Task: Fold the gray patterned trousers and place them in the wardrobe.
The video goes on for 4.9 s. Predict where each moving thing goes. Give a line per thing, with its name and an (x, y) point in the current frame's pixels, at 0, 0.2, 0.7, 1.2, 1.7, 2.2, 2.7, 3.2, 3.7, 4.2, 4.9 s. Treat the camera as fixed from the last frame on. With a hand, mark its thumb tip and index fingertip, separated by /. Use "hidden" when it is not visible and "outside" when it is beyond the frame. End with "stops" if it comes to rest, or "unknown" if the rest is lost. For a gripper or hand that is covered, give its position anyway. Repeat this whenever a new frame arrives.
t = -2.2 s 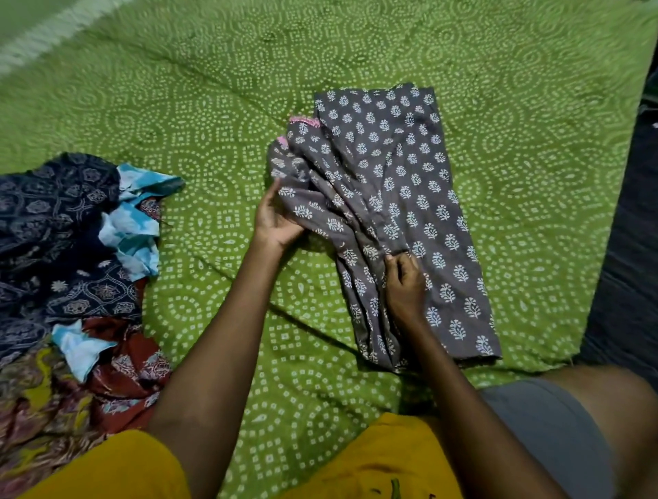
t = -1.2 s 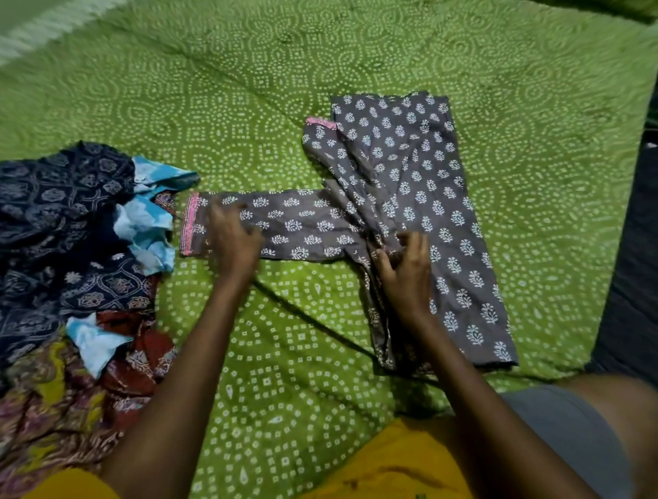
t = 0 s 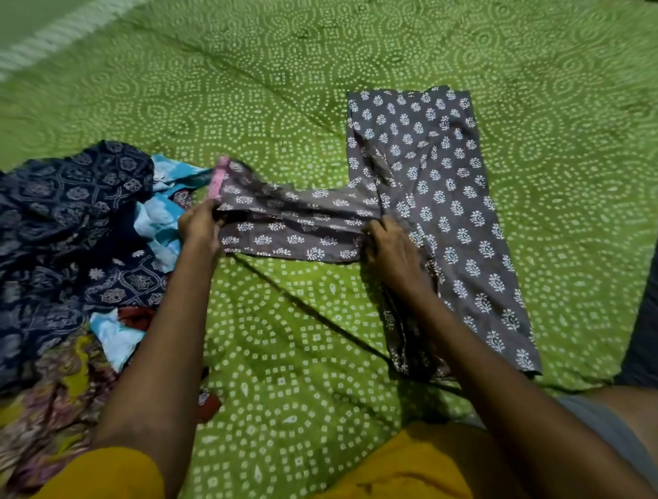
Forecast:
gray patterned garment with pink cuffs: (424, 220) (421, 219) (420, 222) (414, 208) (413, 214) (409, 221) (436, 241) (441, 254) (440, 255) (416, 223) (403, 229)
left hand: (219, 203)/(212, 204) (209, 211)/(207, 215) (212, 215)/(192, 226) (217, 214)/(203, 191) (198, 210)/(191, 203) (245, 227)/(220, 202) (446, 367)/(422, 314) (403, 349)/(400, 344) (432, 313)/(428, 299) (400, 218)/(397, 191) (369, 119)/(351, 112)
right hand: (369, 239)/(370, 230) (369, 234)/(369, 234) (354, 237)/(362, 248) (356, 181)/(357, 184) (358, 180)/(367, 170) (413, 254)/(420, 248) (426, 313)/(412, 326) (524, 361)/(518, 358) (480, 318)/(464, 303) (431, 242)/(434, 212) (449, 115)/(468, 122)

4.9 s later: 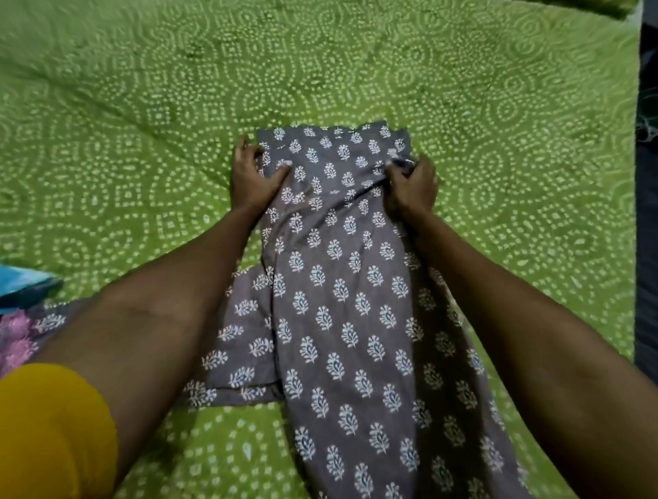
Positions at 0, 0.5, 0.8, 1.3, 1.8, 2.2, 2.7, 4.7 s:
gray patterned garment with pink cuffs: (347, 298) (351, 289) (345, 290) (345, 314) (362, 344) (376, 378) (365, 348) (338, 375)
left hand: (288, 165)/(264, 154) (261, 125)/(260, 128) (259, 134)/(248, 121) (271, 206)/(254, 190) (349, 431)/(328, 425) outside/(318, 495) (377, 395)/(359, 344) outside
right hand: (385, 159)/(409, 161) (393, 131)/(393, 139) (370, 148)/(387, 123) (367, 313)/(383, 269) (456, 371)/(490, 353) (494, 436)/(501, 425) (403, 425)/(417, 361) (144, 311)/(149, 296)

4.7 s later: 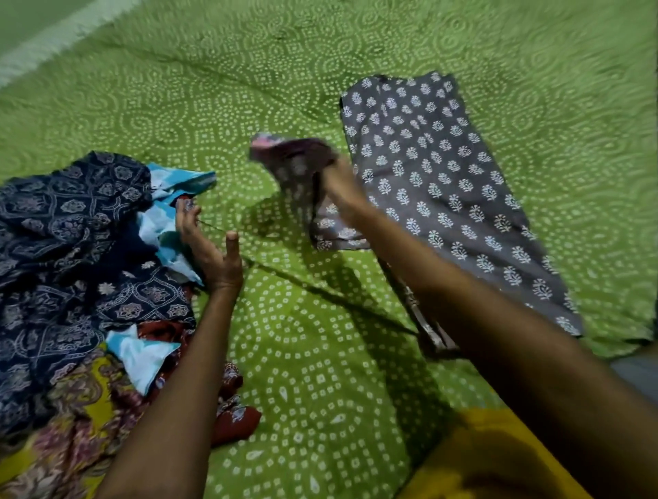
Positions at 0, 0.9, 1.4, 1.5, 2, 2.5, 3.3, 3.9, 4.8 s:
gray patterned garment with pink cuffs: (427, 206) (441, 214) (441, 213) (443, 215) (427, 213) (429, 212) (457, 214) (440, 211) (450, 211)
left hand: (222, 222)/(192, 207) (425, 213)/(400, 180) (434, 200)/(419, 164) (446, 197)/(436, 164) (468, 176)/(465, 158) (483, 196)/(486, 171) (452, 241)/(455, 231) (472, 264)/(450, 227) (473, 258)/(448, 220)
right hand: (304, 157)/(298, 158) (515, 196)/(505, 185) (473, 219)/(460, 205) (475, 221)/(465, 206) (473, 219)/(470, 196) (470, 241)/(483, 208) (531, 313)/(501, 269) (445, 195)/(449, 168) (577, 328)/(519, 293)

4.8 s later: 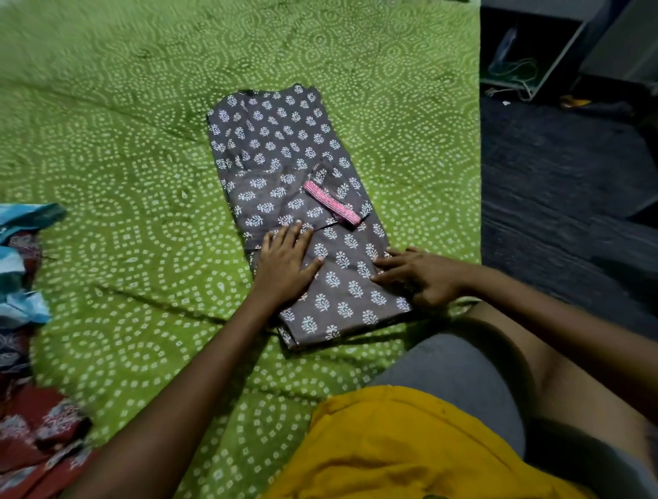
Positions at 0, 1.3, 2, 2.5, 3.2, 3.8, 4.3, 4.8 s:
gray patterned garment with pink cuffs: (300, 214) (295, 210) (285, 171) (283, 208) (278, 205) (278, 207) (292, 225) (289, 235)
left hand: (324, 254)/(309, 222) (303, 232)/(304, 224) (252, 212)/(256, 234) (229, 251)/(224, 266) (232, 225)/(220, 232) (263, 251)/(266, 219) (204, 210)/(246, 247) (213, 254)/(212, 280)
right hand: (411, 301)/(374, 279) (374, 266)/(369, 270) (358, 193)/(350, 193) (355, 225)/(349, 231) (338, 205)/(345, 210) (319, 264)/(316, 259) (361, 201)/(339, 217) (339, 240)/(346, 257)

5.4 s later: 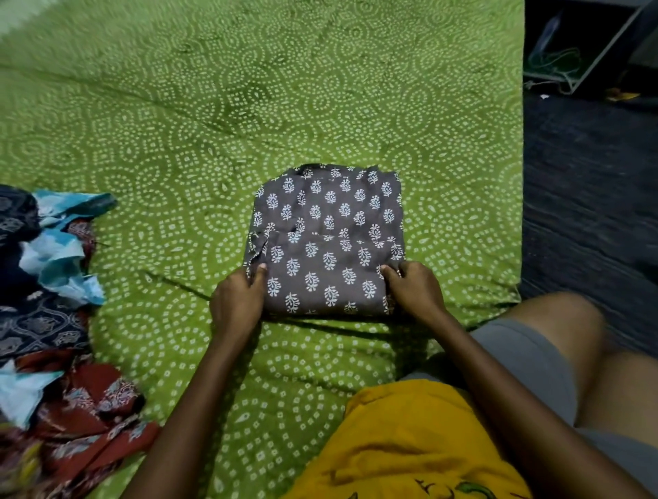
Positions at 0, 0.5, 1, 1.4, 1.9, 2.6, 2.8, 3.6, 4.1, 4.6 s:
gray patterned garment with pink cuffs: (327, 242) (326, 240) (324, 246) (324, 239) (331, 239) (335, 238) (336, 242) (421, 214) (619, 136) outside
left hand: (259, 264)/(245, 279) (314, 260)/(314, 232) (280, 185)/(279, 165) (302, 259)/(312, 252) (259, 208)/(283, 227) (279, 207)/(261, 209) (276, 225)/(259, 227) (357, 197)/(337, 179) (503, 157)/(480, 148) outside
right hand: (384, 264)/(395, 272) (316, 266)/(329, 235) (350, 209)/(361, 183) (377, 325)/(352, 280) (379, 225)/(375, 226) (390, 222)/(418, 202) (337, 233)/(343, 201) (425, 200)/(415, 198) (641, 128)/(634, 108) outside

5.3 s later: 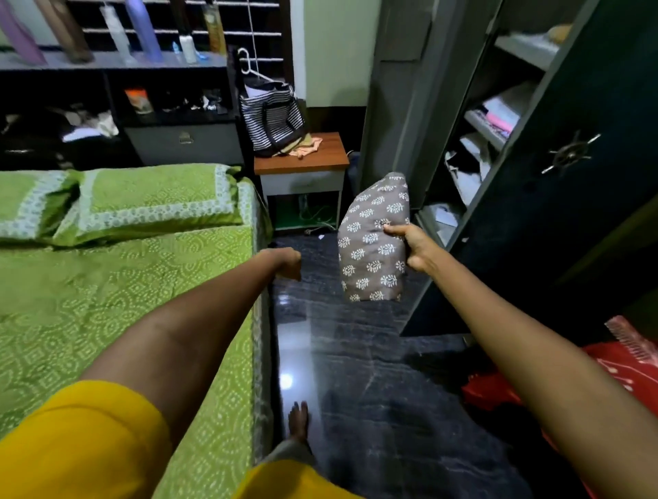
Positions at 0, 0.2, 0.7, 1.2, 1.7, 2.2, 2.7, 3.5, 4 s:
gray patterned garment with pink cuffs: (373, 240) (379, 197) (402, 137) (442, 93) (493, 52) (572, 5) outside (598, 35) (595, 45)
left hand: (300, 272)/(289, 273) (308, 221)/(298, 224) (355, 150)/(354, 150) (397, 116)/(390, 120) (476, 43)/(473, 50) outside/(560, 3) outside (587, 19)/(575, 25) (591, 36)/(603, 32)
right hand: (380, 230)/(374, 229) (382, 188)/(383, 187) (406, 127)/(407, 126) (446, 85)/(448, 84) (503, 44)/(502, 42) outside outside (616, 46)/(629, 37) (596, 37)/(611, 37)

